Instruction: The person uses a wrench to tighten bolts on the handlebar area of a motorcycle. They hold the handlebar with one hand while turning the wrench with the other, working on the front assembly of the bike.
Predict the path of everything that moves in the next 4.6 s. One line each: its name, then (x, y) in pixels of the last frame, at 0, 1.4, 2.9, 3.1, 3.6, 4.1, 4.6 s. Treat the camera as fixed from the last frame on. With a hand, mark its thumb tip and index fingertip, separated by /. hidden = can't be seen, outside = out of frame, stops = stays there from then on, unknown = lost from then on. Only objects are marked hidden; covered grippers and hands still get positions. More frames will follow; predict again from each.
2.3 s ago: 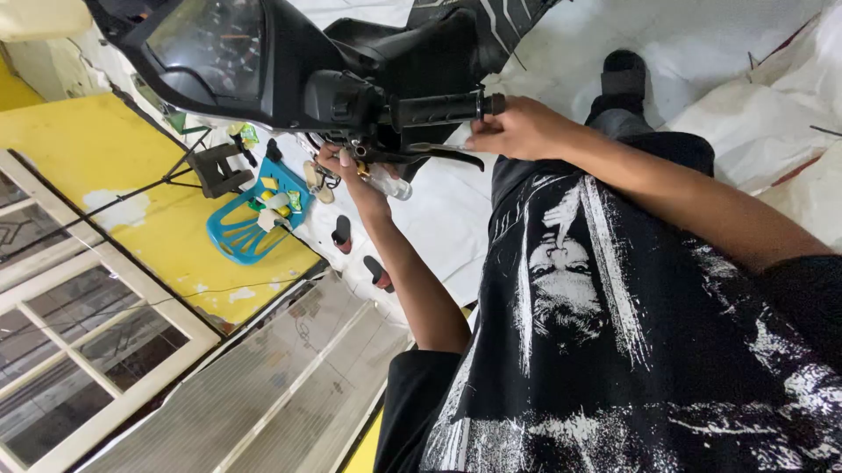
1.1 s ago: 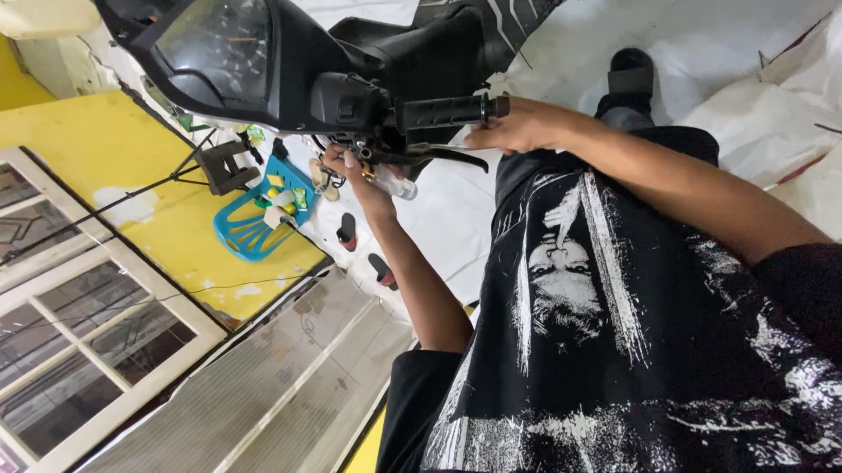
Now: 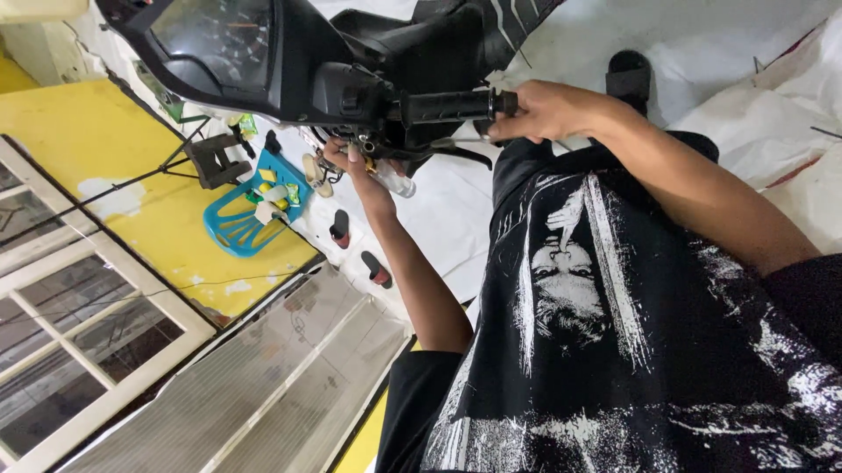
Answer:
slim silvery tool (wrench or brush): (482, 138) (539, 150) (640, 130) (655, 131) (674, 76) (659, 57) (646, 64)
small clear bottle with gold cap: (393, 180) (413, 193) (478, 143) (492, 129) (525, 93) (467, 81) (507, 46)
left hand: (351, 150)/(345, 142) (380, 152)/(368, 145) (456, 117)/(434, 110) (490, 121)/(460, 109) (546, 78)/(500, 47) (478, 68)/(489, 55) (524, 27)/(523, 28)
right hand: (493, 136)/(514, 141) (535, 146)/(553, 158) (642, 125)/(659, 141) (660, 123)/(673, 140) (681, 73)/(681, 94) (668, 56)/(674, 72) (669, 70)/(642, 92)

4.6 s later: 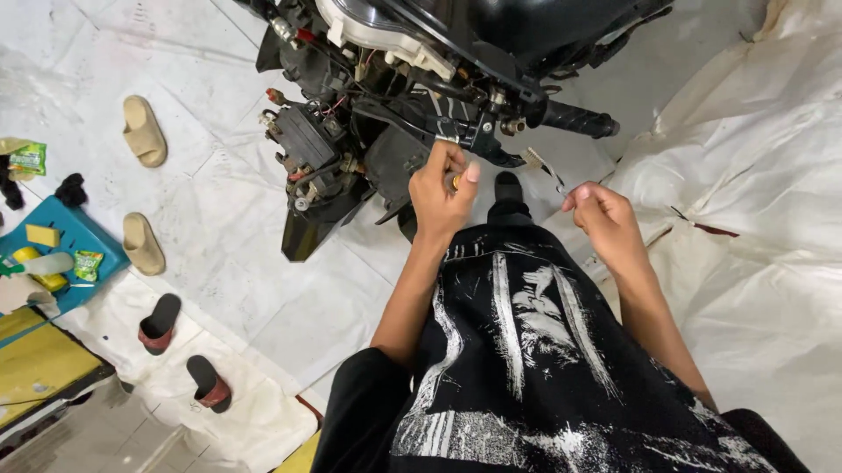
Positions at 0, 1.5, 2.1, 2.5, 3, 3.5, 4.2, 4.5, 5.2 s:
slim silvery tool (wrench or brush): (560, 187) (520, 97) (555, 66) (536, 83) (532, 68) (532, 78) (534, 95) (527, 93) (530, 84)
small clear bottle with gold cap: (455, 184) hidden (448, 138) (455, 140) (460, 145) (467, 141) (469, 148) (471, 160) (469, 147)
left hand: (479, 168)/(462, 166) (508, 102)/(487, 113) (526, 111)/(494, 110) (529, 113)/(495, 111) (535, 112)/(501, 117) (542, 117)/(509, 113) (544, 118)/(519, 68) (540, 130)/(510, 74) (541, 111)/(508, 60)
right hand: (582, 190)/(564, 208) (532, 112)/(525, 116) (576, 93)/(576, 91) (550, 108)/(553, 115) (547, 91)/(545, 93) (532, 105)/(529, 118) (538, 124)/(536, 149) (539, 134)/(527, 127) (545, 114)/(538, 140)

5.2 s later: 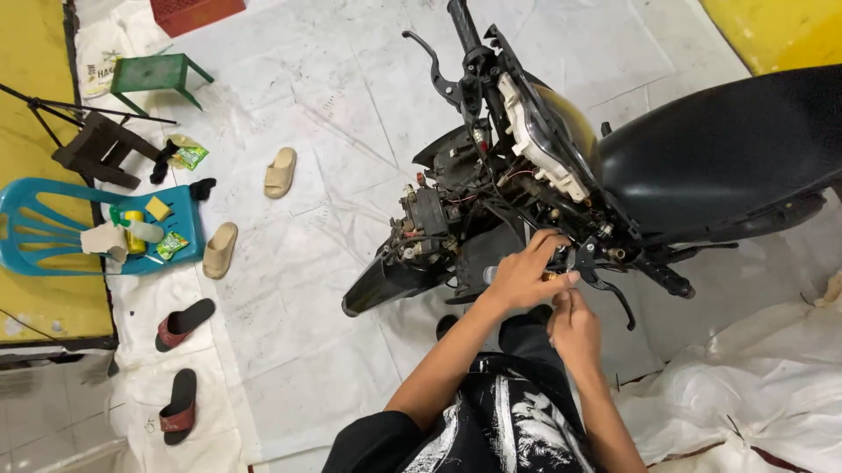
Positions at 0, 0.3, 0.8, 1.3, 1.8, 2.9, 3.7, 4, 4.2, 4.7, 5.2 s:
slim silvery tool (wrench or brush): (570, 269) (573, 265) (575, 254) (575, 247) (579, 243) (585, 252) (588, 236) (585, 240) (578, 252) (589, 251) (583, 257)
small clear bottle with gold cap: (513, 275) (513, 273) (515, 267) (517, 262) (520, 256) (515, 266) (513, 256) (513, 257) (514, 257) (514, 264) (514, 265)
left hand: (574, 280)/(567, 245) (577, 280)/(571, 244) (574, 268)/(570, 241) (577, 259)/(573, 234) (580, 255)/(574, 228) (579, 267)/(575, 243) (581, 268)/(577, 225) (579, 266)/(577, 224) (583, 271)/(581, 225) (580, 280)/(581, 235) (583, 278)/(581, 234)
right hand: (569, 292)/(553, 308) (568, 288)/(558, 295) (573, 271)/(567, 282) (574, 267)/(565, 282) (574, 268)/(561, 284) (576, 277)/(554, 291) (583, 251)/(563, 265) (584, 254)/(562, 277) (574, 273)/(553, 294) (582, 268)/(570, 281) (593, 271)/(562, 299)

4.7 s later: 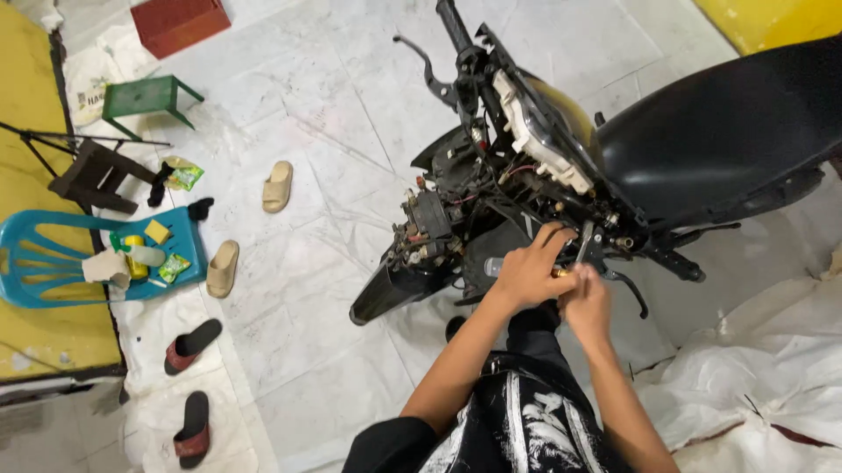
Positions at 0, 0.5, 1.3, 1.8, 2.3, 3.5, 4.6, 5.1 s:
slim silvery tool (wrench or brush): (581, 252) (577, 258) (575, 266) (571, 261) (560, 262) (533, 314) (587, 349) (577, 304)
small clear bottle with gold cap: (512, 268) (512, 269) (514, 276) (508, 276) (503, 273) (462, 354) (429, 415) (349, 385)
left hand: (578, 278)/(574, 236) (581, 276)/(574, 235) (580, 289)/(573, 247) (574, 284)/(564, 244) (566, 279)/(557, 238) (463, 324)/(471, 325) (420, 358)/(440, 392) (349, 331)/(362, 361)
right hand: (577, 269)/(566, 282) (587, 270)/(560, 300) (579, 282)/(549, 319) (571, 272)/(562, 286) (563, 280)/(548, 300) (534, 325)/(517, 332) (569, 353)/(563, 353) (574, 311)/(565, 305)

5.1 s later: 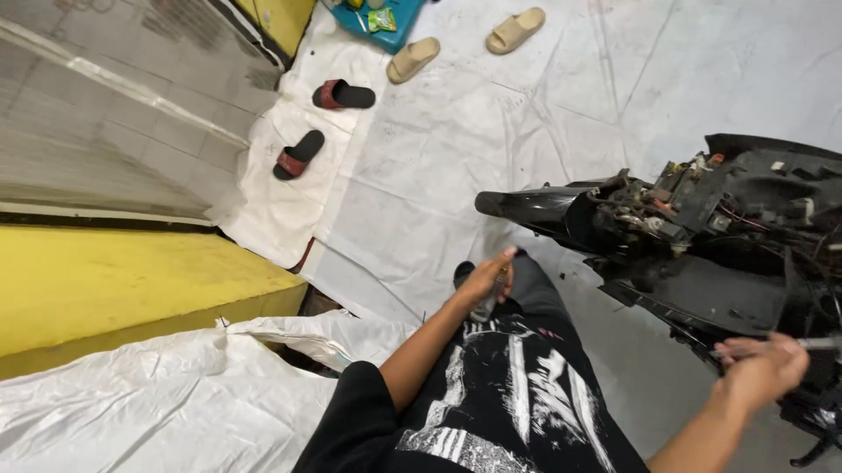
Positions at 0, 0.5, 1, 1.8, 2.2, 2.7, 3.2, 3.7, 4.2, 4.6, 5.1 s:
slim silvery tool (wrench or brush): (803, 344) (813, 255) (747, 151) outside outside outside outside outside outside outside outside
small clear bottle with gold cap: (489, 300) (470, 224) (541, 110) outside outside outside outside outside outside outside outside
left hand: (509, 249)/(508, 282) (479, 175)/(482, 205) outside outside outside outside outside outside outside outside outside
right hand: (793, 349)/(780, 335) (797, 261)/(792, 251) (727, 153)/(723, 144) outside outside outside outside outside outside outside outside

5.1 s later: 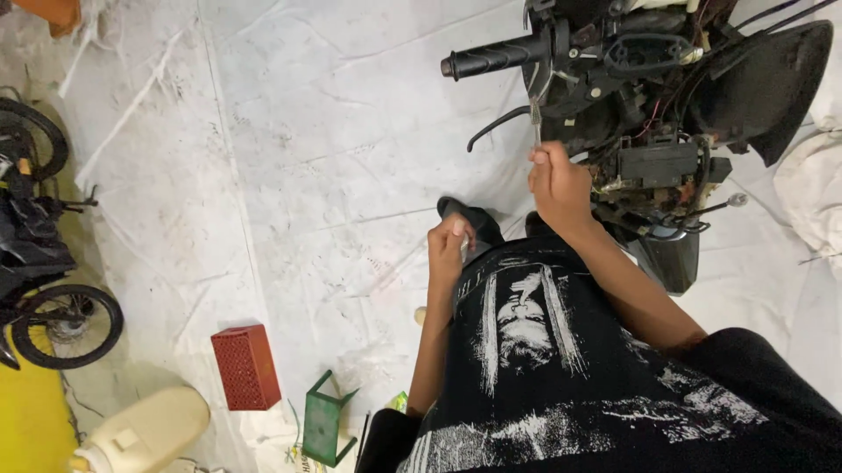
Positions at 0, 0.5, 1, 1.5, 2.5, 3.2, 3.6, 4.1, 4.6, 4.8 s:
slim silvery tool (wrench or brush): (537, 135) (489, 156) (529, 131) (529, 139) (556, 129) (569, 127) (584, 127) (560, 133) (600, 116) (589, 101)
right hand: (540, 152)/(531, 158) (499, 171)/(503, 173) (535, 152)/(531, 156) (541, 157)/(526, 172) (563, 152)/(548, 162) (573, 150)/(562, 160) (593, 145)/(575, 162) (568, 151)/(550, 171) (614, 137)/(606, 149) (604, 117)/(598, 133)

